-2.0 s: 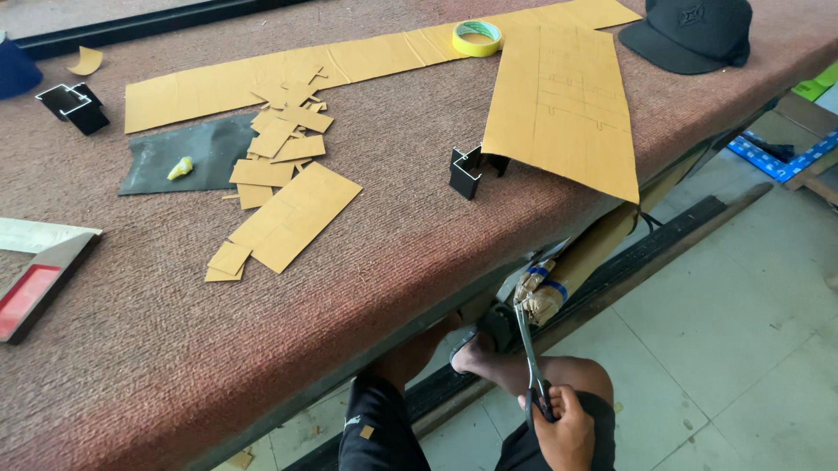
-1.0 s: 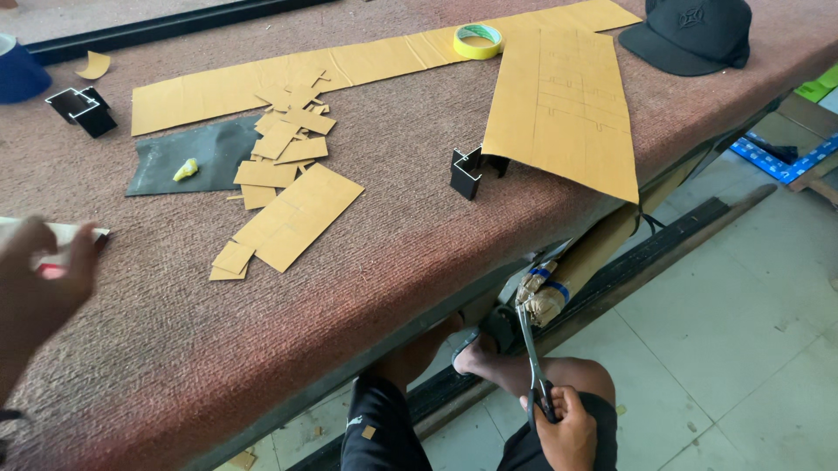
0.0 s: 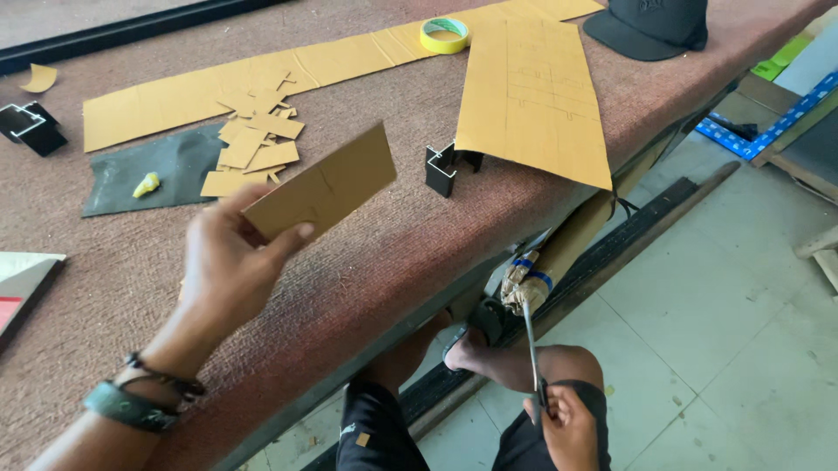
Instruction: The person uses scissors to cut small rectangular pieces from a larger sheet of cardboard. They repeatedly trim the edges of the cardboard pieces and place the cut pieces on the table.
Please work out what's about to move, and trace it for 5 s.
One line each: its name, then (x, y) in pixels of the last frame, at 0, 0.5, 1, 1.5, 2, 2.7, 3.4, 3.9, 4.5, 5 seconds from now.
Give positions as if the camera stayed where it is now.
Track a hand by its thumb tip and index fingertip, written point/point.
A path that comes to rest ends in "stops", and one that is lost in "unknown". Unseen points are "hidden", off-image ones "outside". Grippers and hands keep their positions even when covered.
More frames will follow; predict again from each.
black-handled scissors: (536, 369) (509, 356) (418, 290) (418, 285) (421, 290) (418, 291) (417, 296) (417, 292) (422, 299) (397, 327)
pencil-marked cardboard piece: (322, 187) (397, 191) (401, 220) (389, 226) (385, 226) (383, 224) (382, 221) (387, 227) (344, 222) (355, 220)
left hand: (310, 232)/(293, 181) (349, 219)/(371, 228) (357, 229)/(362, 259) (363, 226)/(355, 270) (363, 226)/(354, 272) (361, 224)/(351, 270) (358, 226)/(350, 269) (366, 231)/(357, 269) (308, 200)/(353, 203) (338, 216)/(316, 231)
right hand: (528, 401)/(537, 397) (521, 399)/(495, 368) (428, 325)/(403, 312) (431, 318)/(406, 306) (430, 317)/(407, 308) (422, 321)/(408, 315) (409, 329)/(413, 323) (407, 317)/(411, 319) (420, 332)/(412, 325) (401, 365)/(402, 354)

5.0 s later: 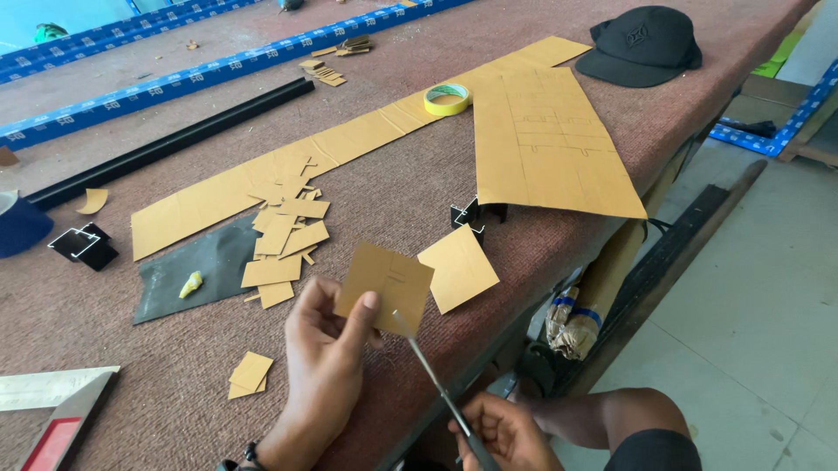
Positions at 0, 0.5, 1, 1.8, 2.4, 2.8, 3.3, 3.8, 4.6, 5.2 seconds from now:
black-handled scissors: (446, 399) (484, 370) (459, 369) (451, 372) (454, 375) (455, 384) (458, 388) (459, 386) (483, 419) (501, 406)
pencil-marked cardboard piece: (386, 288) (386, 291) (398, 299) (410, 298) (409, 299) (406, 302) (418, 318) (424, 325) (403, 300) (419, 322)
left hand: (374, 295)/(354, 314) (397, 308)/(405, 315) (399, 309)/(401, 349) (408, 316)/(410, 362) (412, 325)/(412, 373) (405, 322)/(404, 374) (403, 324)/(392, 371) (408, 331)/(395, 380) (398, 322)/(399, 327) (410, 330)/(403, 317)
right hand: (459, 443)/(457, 428) (493, 405)/(477, 385) (460, 391)/(458, 385) (469, 410)/(449, 393) (468, 411)/(447, 393) (455, 419)/(449, 402) (460, 423)/(450, 406) (458, 419)/(452, 402) (495, 444)/(474, 420) (517, 446)/(496, 419)

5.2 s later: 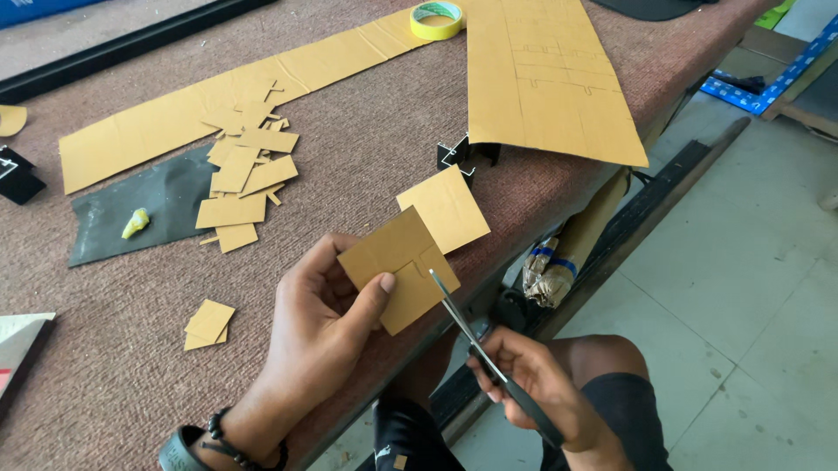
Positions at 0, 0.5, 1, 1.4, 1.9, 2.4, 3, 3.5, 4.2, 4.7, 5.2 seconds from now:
black-handled scissors: (482, 356) (466, 346) (461, 349) (454, 352) (450, 349) (444, 346) (442, 369) (439, 359) (448, 361) (456, 320) (429, 332)
pencil-marked cardboard piece: (399, 270) (402, 274) (397, 278) (395, 287) (400, 292) (396, 294) (336, 236) (319, 233) (317, 239) (241, 191) (265, 200)
small square cardboard offcut: hidden hidden hidden hidden hidden hidden hidden hidden hidden (384, 176) (365, 221)
left hand: (389, 278)/(381, 264) (395, 283)/(382, 275) (390, 275)/(384, 280) (389, 276)/(385, 304) (394, 282)/(379, 315) (392, 281)/(375, 316) (331, 240)/(327, 271) (314, 225)/(314, 257) (315, 220)/(305, 244) (244, 193)/(255, 195) (267, 206)/(254, 204)
right hand: (496, 396)/(475, 368) (485, 382)/(453, 362) (471, 385)/(456, 370) (462, 392)/(446, 370) (458, 390)/(442, 369) (451, 381)/(433, 363) (453, 418)/(446, 391) (449, 404)/(446, 390) (458, 411)/(464, 391) (454, 366)/(455, 356) (447, 371)/(436, 361)

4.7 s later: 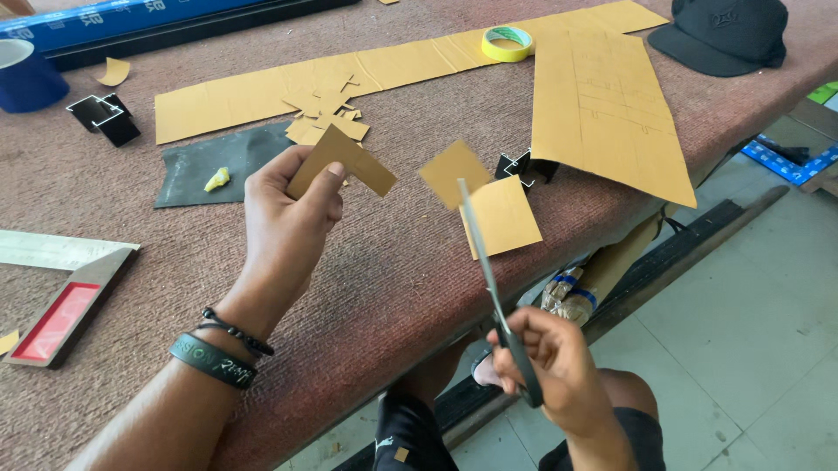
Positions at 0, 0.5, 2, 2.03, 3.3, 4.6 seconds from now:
black-handled scissors: (500, 317) (476, 322) (497, 314) (497, 314) (486, 326) (474, 323)
pencil-marked cardboard piece: (338, 164) (356, 175) (446, 270) (446, 270) (423, 247) (422, 256)
small square cardboard offcut: (454, 174) (432, 212) stops
left hand: (340, 166)/(347, 169) (357, 181)/(346, 177) (445, 257)/(427, 266) (446, 257)/(427, 266) (437, 256)/(431, 261) (435, 261)/(420, 273)
right hand: (493, 358)/(493, 350) (492, 357)/(475, 351) (506, 352)/(483, 332) (506, 351)/(483, 332) (502, 367)/(479, 346) (490, 357)/(470, 342)

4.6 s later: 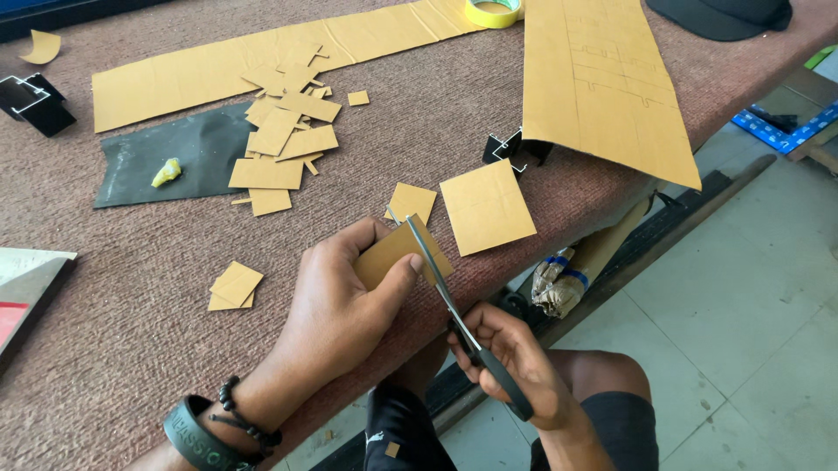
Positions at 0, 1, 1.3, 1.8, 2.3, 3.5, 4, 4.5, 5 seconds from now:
black-handled scissors: (460, 324) (460, 336) (468, 327) (465, 327) (479, 366) (447, 352) stops
pencil-marked cardboard piece: (398, 255) (401, 255) (410, 249) (411, 255) (398, 261) (410, 273) stops
left hand: (413, 260)/(397, 274) (405, 261)/(382, 280) (409, 256)/(404, 270) (410, 261)/(403, 276) (403, 231)/(387, 268) (407, 240)/(391, 273) (405, 238)/(393, 272) (396, 227)/(386, 264) (401, 232)/(393, 256)
right hand: (477, 366)/(456, 343) (464, 373)/(453, 354) (472, 368)/(462, 350) (471, 366)/(456, 348) (484, 398)/(476, 383) (463, 394)/(446, 365) (463, 394)/(448, 371) (471, 397)/(443, 367) (458, 393)/(447, 379)

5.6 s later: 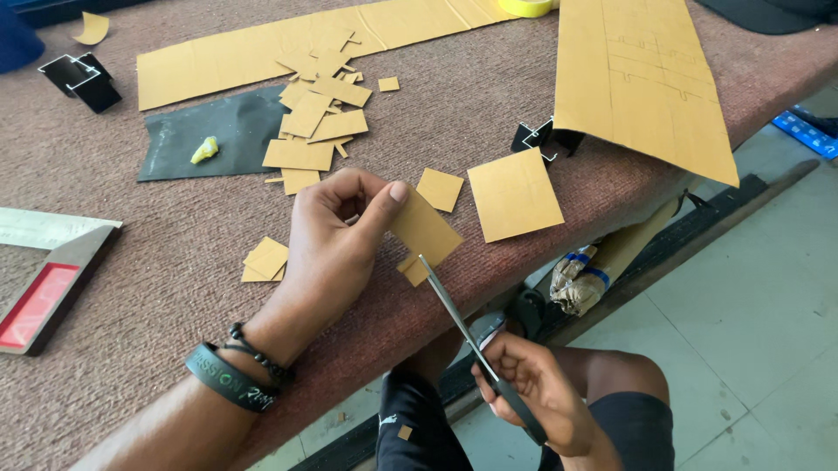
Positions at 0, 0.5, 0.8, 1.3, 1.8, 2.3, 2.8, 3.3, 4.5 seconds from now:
black-handled scissors: (479, 356) (471, 344) (483, 341) (451, 301) (546, 290) (616, 347) (520, 342) (501, 302) (500, 301)
pencil-marked cardboard piece: (422, 228) (417, 220) (290, 121) (298, 90) (366, 95) stops
larger square cardboard piece: (515, 195) (515, 195) (515, 195) (515, 195) (515, 195) (522, 196) (475, 193) (476, 218) (474, 216)
left hand: (404, 187)/(394, 214) (392, 178)/(384, 207) (243, 85)/(256, 116) (265, 108)/(267, 125) (427, 196)/(444, 138) (506, 192)/(507, 135) (459, 219)/(456, 190) (455, 245)/(446, 237) (459, 243)/(447, 234)
right hand: (494, 399)/(480, 371) (481, 383)/(480, 380) (494, 377)/(485, 370) (470, 359)/(494, 338) (563, 357)/(576, 318) (607, 388)/(605, 362) (525, 390)/(516, 349) (513, 343)/(486, 315) (514, 340)/(486, 319)

